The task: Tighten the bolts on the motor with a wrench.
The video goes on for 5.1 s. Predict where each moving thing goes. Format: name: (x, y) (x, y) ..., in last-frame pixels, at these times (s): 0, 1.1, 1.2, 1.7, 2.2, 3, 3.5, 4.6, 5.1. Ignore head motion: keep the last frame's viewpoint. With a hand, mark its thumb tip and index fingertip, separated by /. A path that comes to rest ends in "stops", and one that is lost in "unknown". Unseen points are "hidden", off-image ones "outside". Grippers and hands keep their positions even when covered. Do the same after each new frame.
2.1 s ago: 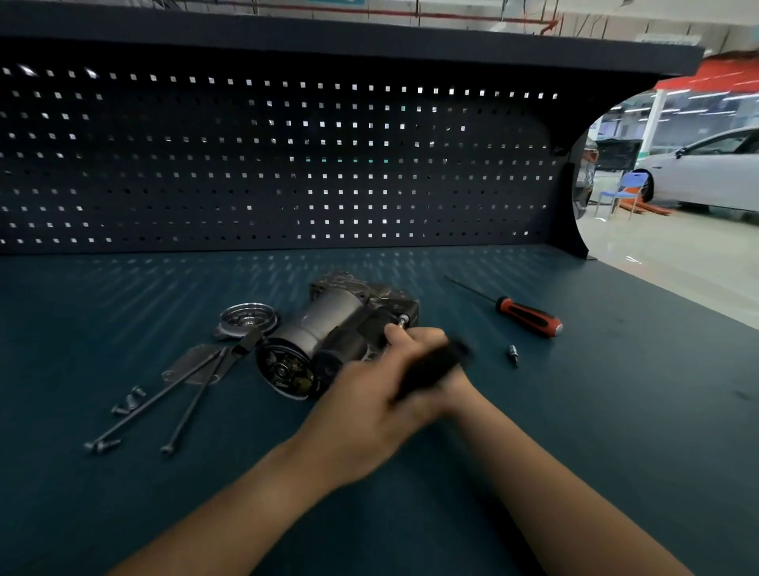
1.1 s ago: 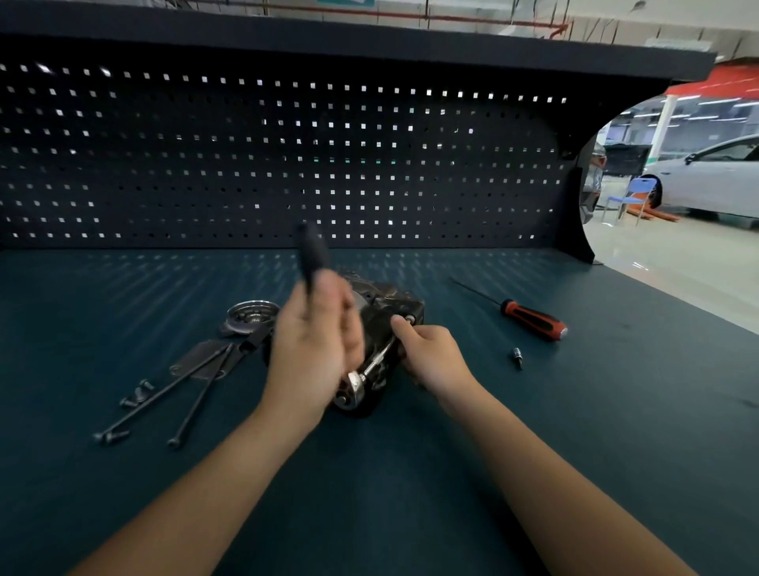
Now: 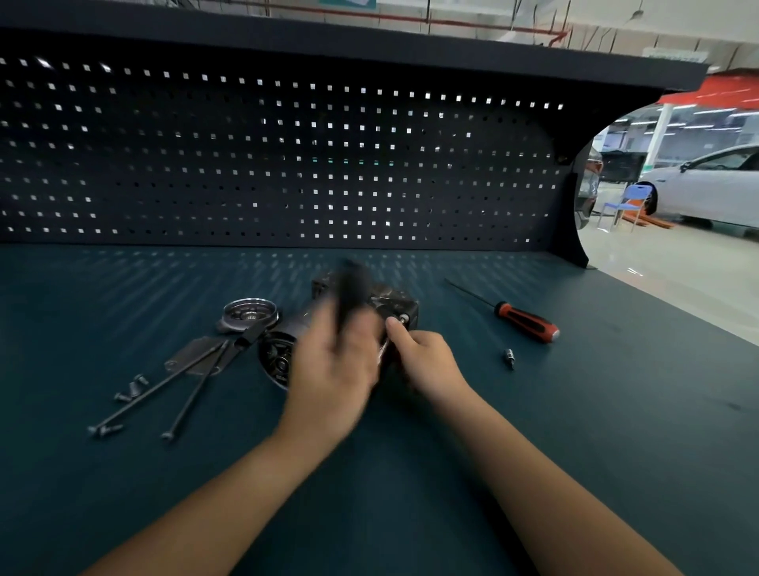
ratchet wrench with black handle: (349, 321) (348, 294) (401, 361) (281, 324) (383, 340) (315, 309) (442, 423) (282, 326) (390, 349)
grey and black motor assembly: (338, 333) (372, 333) (338, 327) (349, 330) (334, 328) (361, 330) (337, 331) (348, 327) (350, 328)
left hand: (380, 293)/(375, 315) (368, 267)/(364, 309) (447, 367)/(435, 365) (247, 270)/(287, 304) (416, 331)/(417, 334) (315, 264)/(333, 297) (484, 432)/(465, 398) (248, 273)/(286, 264) (451, 370)/(460, 314)
right hand: (385, 327)/(405, 356) (384, 315)/(405, 350) (384, 336)/(400, 356) (397, 319)/(391, 347) (382, 334)/(402, 355) (387, 320)/(400, 348) (385, 317)/(394, 354) (385, 314)/(407, 346) unknown

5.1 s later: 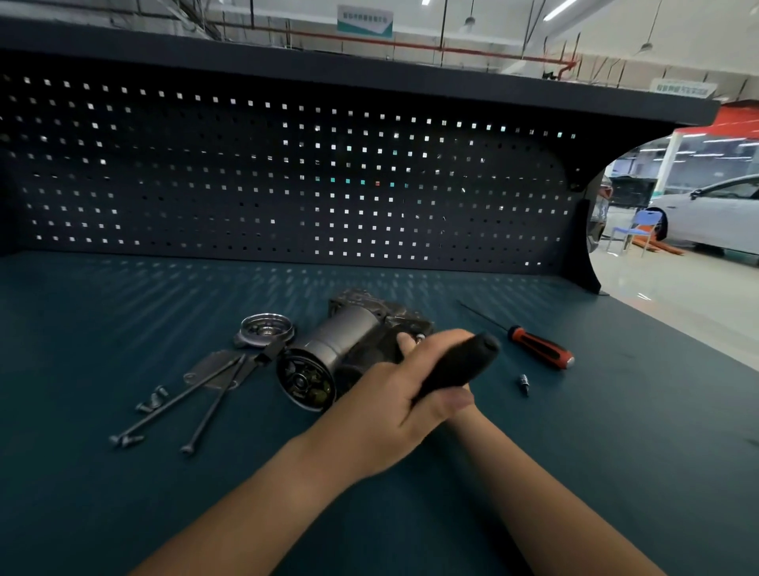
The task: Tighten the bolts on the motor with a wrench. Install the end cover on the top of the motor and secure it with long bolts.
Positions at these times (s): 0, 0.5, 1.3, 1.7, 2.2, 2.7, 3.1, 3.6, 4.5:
ratchet wrench with black handle: hidden (319, 330) hidden hidden (58, 301) (12, 394) (26, 406) outside outside
grey and black motor assembly: (368, 348) (370, 348) (346, 343) (323, 347) (343, 355) (356, 353) (359, 352) (359, 356) (396, 346)
left hand: (477, 397)/(487, 343) (316, 280)/(334, 315) (430, 358)/(417, 357) (406, 340)/(383, 354) (60, 257)/(107, 283) (95, 385)/(73, 401) (110, 406)/(114, 401) (302, 398)/(287, 327) (393, 208)/(336, 232)

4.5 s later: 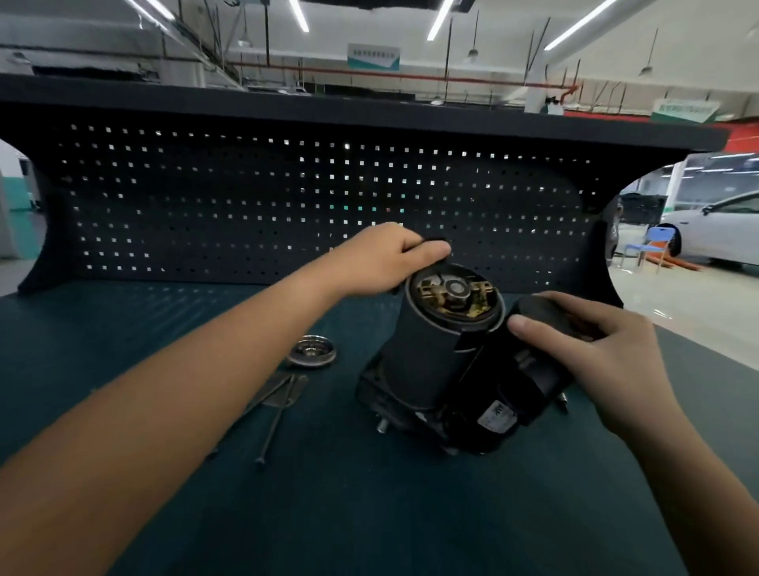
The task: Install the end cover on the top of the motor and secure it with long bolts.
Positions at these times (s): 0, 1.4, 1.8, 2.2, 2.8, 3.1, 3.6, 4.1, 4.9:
grey and black motor assembly: (460, 362) (456, 355) (462, 346) (464, 343) (457, 348) stops
round metal end cover: (311, 350) (311, 350) (314, 348) (328, 303) (377, 229) (399, 210) (465, 227) (454, 255) (462, 261)
left hand: (446, 240)/(399, 263) (271, 327)/(267, 333) (323, 367)/(292, 324) (339, 327)/(318, 293) (376, 256)/(374, 211) (423, 244)/(398, 175) (481, 256)/(476, 207) (500, 275)/(489, 238) (475, 265)/(492, 243)
right hand: (520, 331)/(527, 291) (512, 352)/(556, 286) (467, 388)/(549, 295) (467, 385)/(544, 293) (485, 300)/(491, 259) (525, 264)/(521, 233) (535, 307)/(532, 275) (539, 311)/(540, 271) (548, 316)/(539, 272)

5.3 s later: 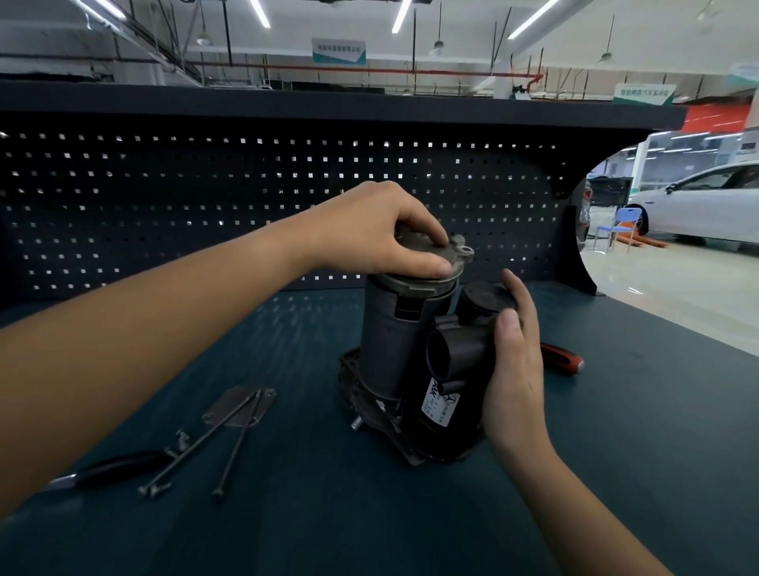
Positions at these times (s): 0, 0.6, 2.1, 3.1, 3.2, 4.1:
round metal end cover: (417, 261) (416, 263) (417, 272) (416, 278) (417, 277) (407, 272)
left hand: (455, 266)/(454, 245) (440, 266)/(467, 251) (479, 239)/(466, 265) (469, 250)/(460, 275) (470, 248)/(474, 257) (452, 263)/(442, 273)
right hand: (512, 316)/(503, 267) (505, 310)/(503, 267) (454, 348)/(501, 267) (483, 305)/(499, 250) (473, 300)/(506, 245) (447, 290)/(431, 268)

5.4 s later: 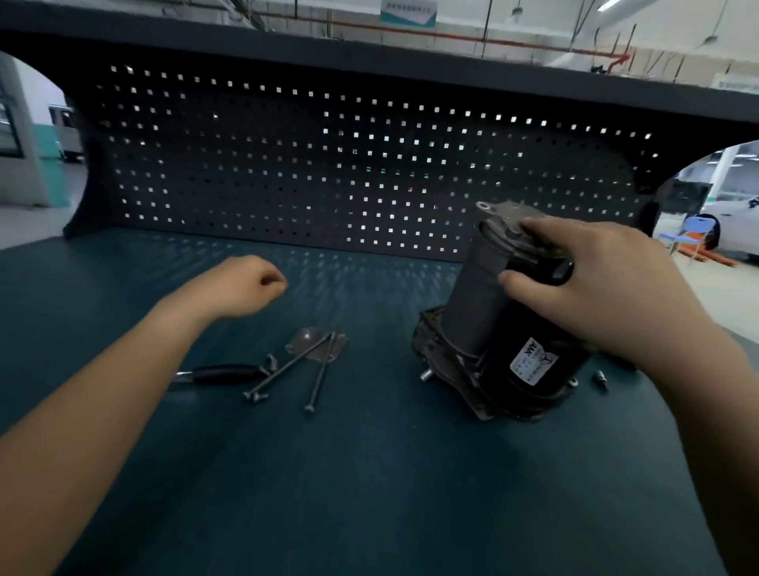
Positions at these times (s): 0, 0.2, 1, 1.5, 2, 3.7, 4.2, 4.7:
long steel bolt: (288, 366) (288, 366) (294, 359) (278, 314) (296, 245) (503, 124) (513, 105) (474, 231)
left hand: (286, 284)/(291, 291) (283, 361)/(282, 362) (276, 367)/(260, 376) (253, 292)/(257, 297) (291, 206)/(295, 208) (563, 45)/(569, 74) outside (518, 165)/(519, 175)
right hand: (501, 272)/(511, 216) (507, 269)/(518, 217) (507, 262)/(526, 215) (515, 256)/(525, 216) (520, 255)/(520, 213) (547, 238)/(527, 217) stops

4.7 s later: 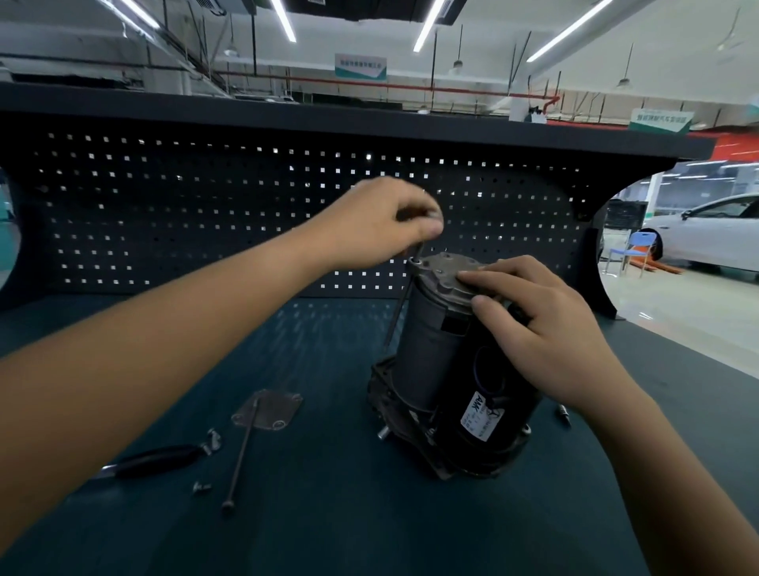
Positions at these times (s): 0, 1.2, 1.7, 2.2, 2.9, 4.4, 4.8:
long steel bolt: (406, 285) (402, 309) (407, 297) (404, 309) (399, 314) stops
left hand: (440, 219)/(443, 228) (381, 353)/(386, 353) (386, 349)/(388, 349) (384, 356)/(389, 355) (395, 298)/(404, 270) unknown
right hand: (471, 292)/(451, 270) (465, 297)/(447, 268) (466, 299)/(446, 266) (467, 300)/(446, 266) (465, 305)/(456, 247) (448, 217)/(471, 241) (437, 250)/(447, 262)

